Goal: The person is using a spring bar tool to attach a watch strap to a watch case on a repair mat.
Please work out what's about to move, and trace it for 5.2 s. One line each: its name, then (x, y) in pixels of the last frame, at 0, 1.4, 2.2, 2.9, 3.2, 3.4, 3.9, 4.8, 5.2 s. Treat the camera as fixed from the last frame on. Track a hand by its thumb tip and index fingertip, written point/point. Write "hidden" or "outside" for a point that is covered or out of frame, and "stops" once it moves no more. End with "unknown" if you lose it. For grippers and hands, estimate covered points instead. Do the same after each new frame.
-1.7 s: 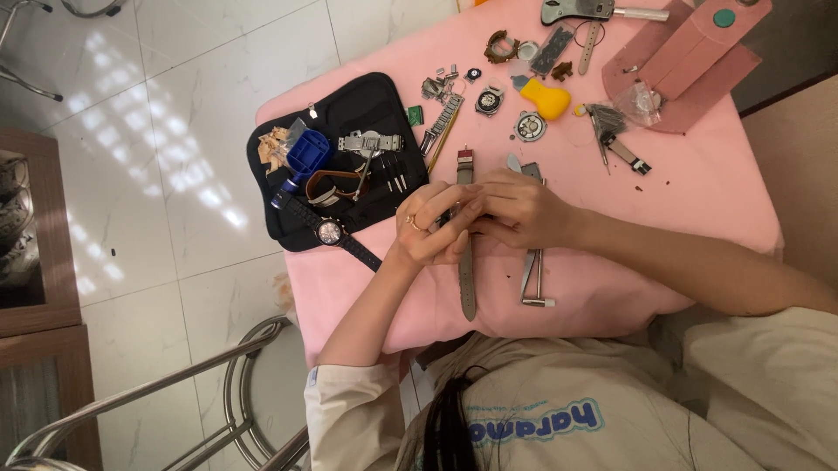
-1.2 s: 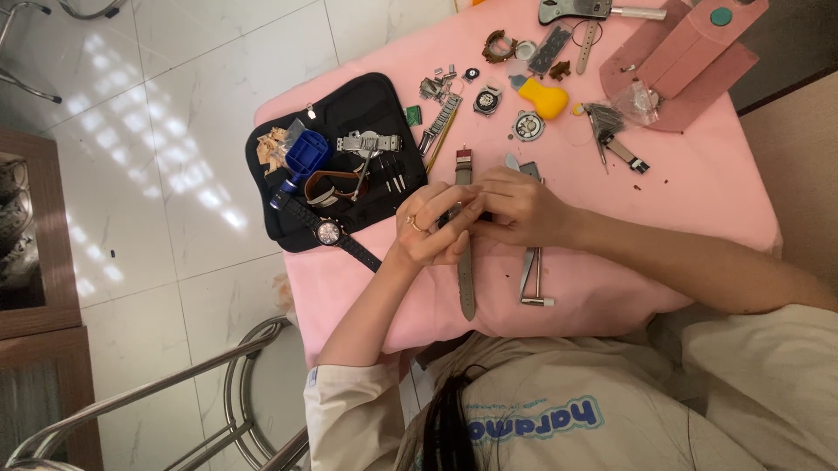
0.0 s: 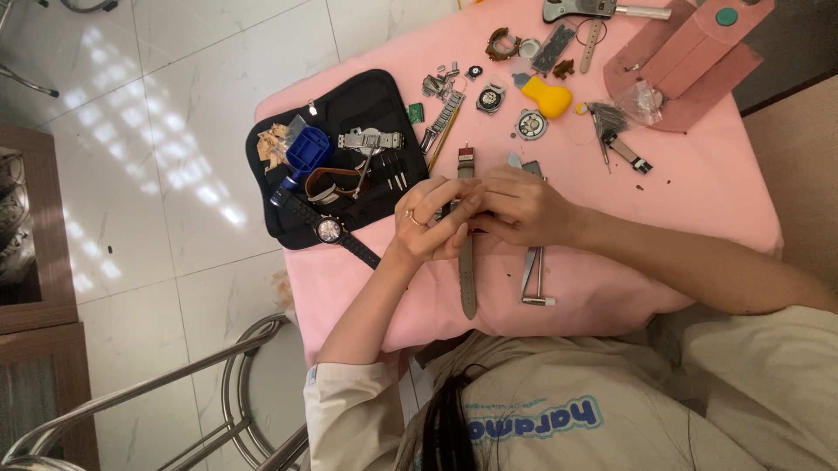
left hand: (465, 225)/(483, 202) (464, 228)/(485, 202) (469, 226)/(486, 205) (467, 227)/(485, 204) (466, 226)/(486, 203) (466, 225)/(486, 204) (476, 232)/(491, 207) stops

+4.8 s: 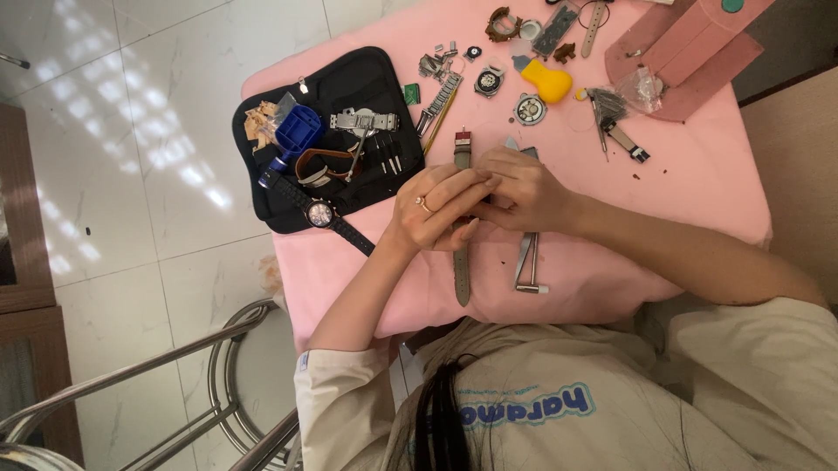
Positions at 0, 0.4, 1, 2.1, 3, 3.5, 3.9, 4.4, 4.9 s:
left hand: (475, 222)/(492, 184) (472, 221)/(488, 182) (470, 224)/(488, 184) (471, 228)/(489, 190) (478, 240)/(483, 201) (477, 243)/(483, 202) (479, 241)/(484, 200) stops

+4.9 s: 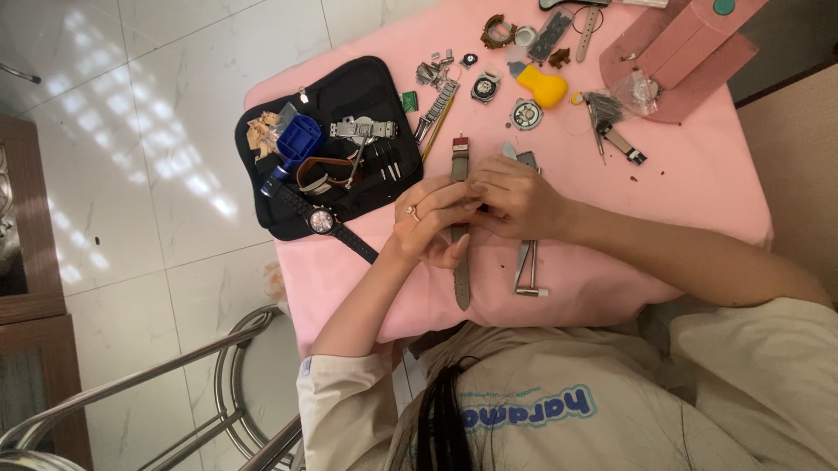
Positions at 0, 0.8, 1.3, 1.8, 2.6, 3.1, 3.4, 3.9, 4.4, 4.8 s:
left hand: (471, 242)/(478, 207) (470, 237)/(473, 204) (471, 239)/(477, 206) (473, 238)/(476, 204) (468, 234)/(475, 204) (465, 230)/(474, 204) (465, 228)/(474, 201) stops

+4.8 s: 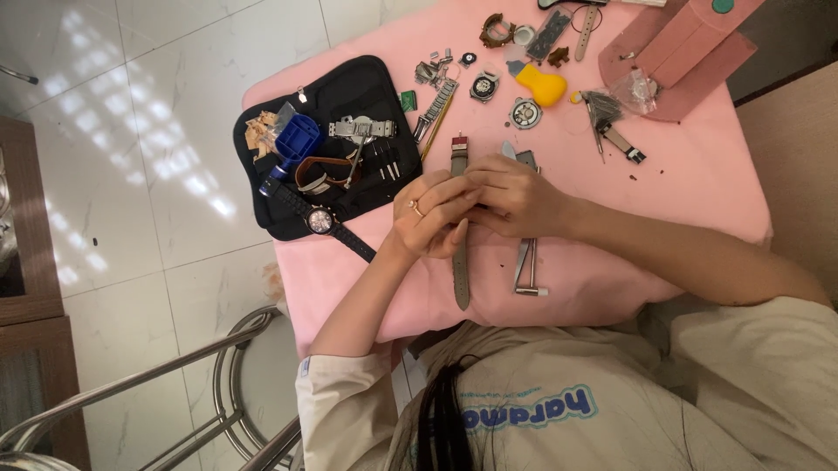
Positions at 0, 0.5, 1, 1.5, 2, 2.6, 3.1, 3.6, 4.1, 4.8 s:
left hand: (467, 222)/(476, 196) (462, 212)/(476, 193) (463, 207)/(474, 191) (467, 209)/(476, 194) (464, 210)/(475, 194) (471, 202)/(474, 195) stops

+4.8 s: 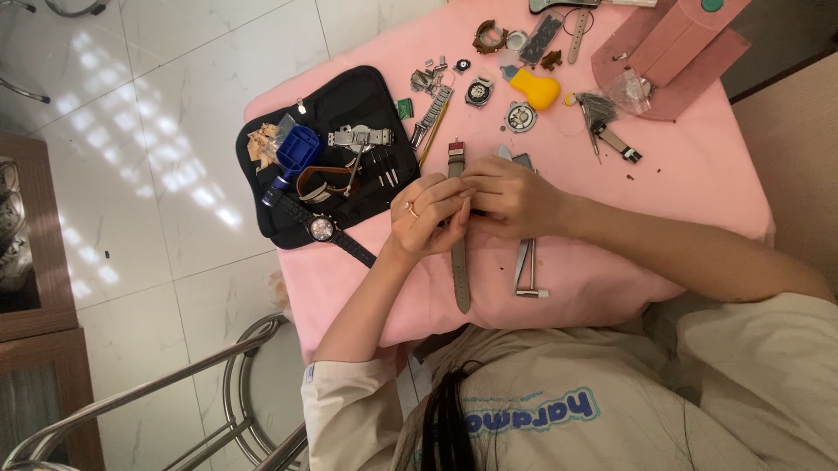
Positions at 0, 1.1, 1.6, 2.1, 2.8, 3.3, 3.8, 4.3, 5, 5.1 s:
small metal screwdriver-like tool: hidden hidden hidden hidden hidden (488, 177) (486, 172) (453, 175) stops
left hand: (467, 205)/(469, 198) (467, 203)/(468, 196) (467, 201)/(467, 197) (466, 201)/(468, 195) (461, 195)/(463, 188) (424, 176)/(431, 166) (426, 234)/(431, 201) (440, 236)/(429, 219) (437, 233)/(426, 221) (429, 233)/(422, 221)
right hand: (457, 218)/(464, 205) (459, 218)/(464, 207) (460, 221)/(467, 207) (457, 222)/(466, 208) (457, 213)/(468, 205) (457, 197)/(462, 193) (462, 181)/(464, 180) (437, 190)/(442, 188) stops

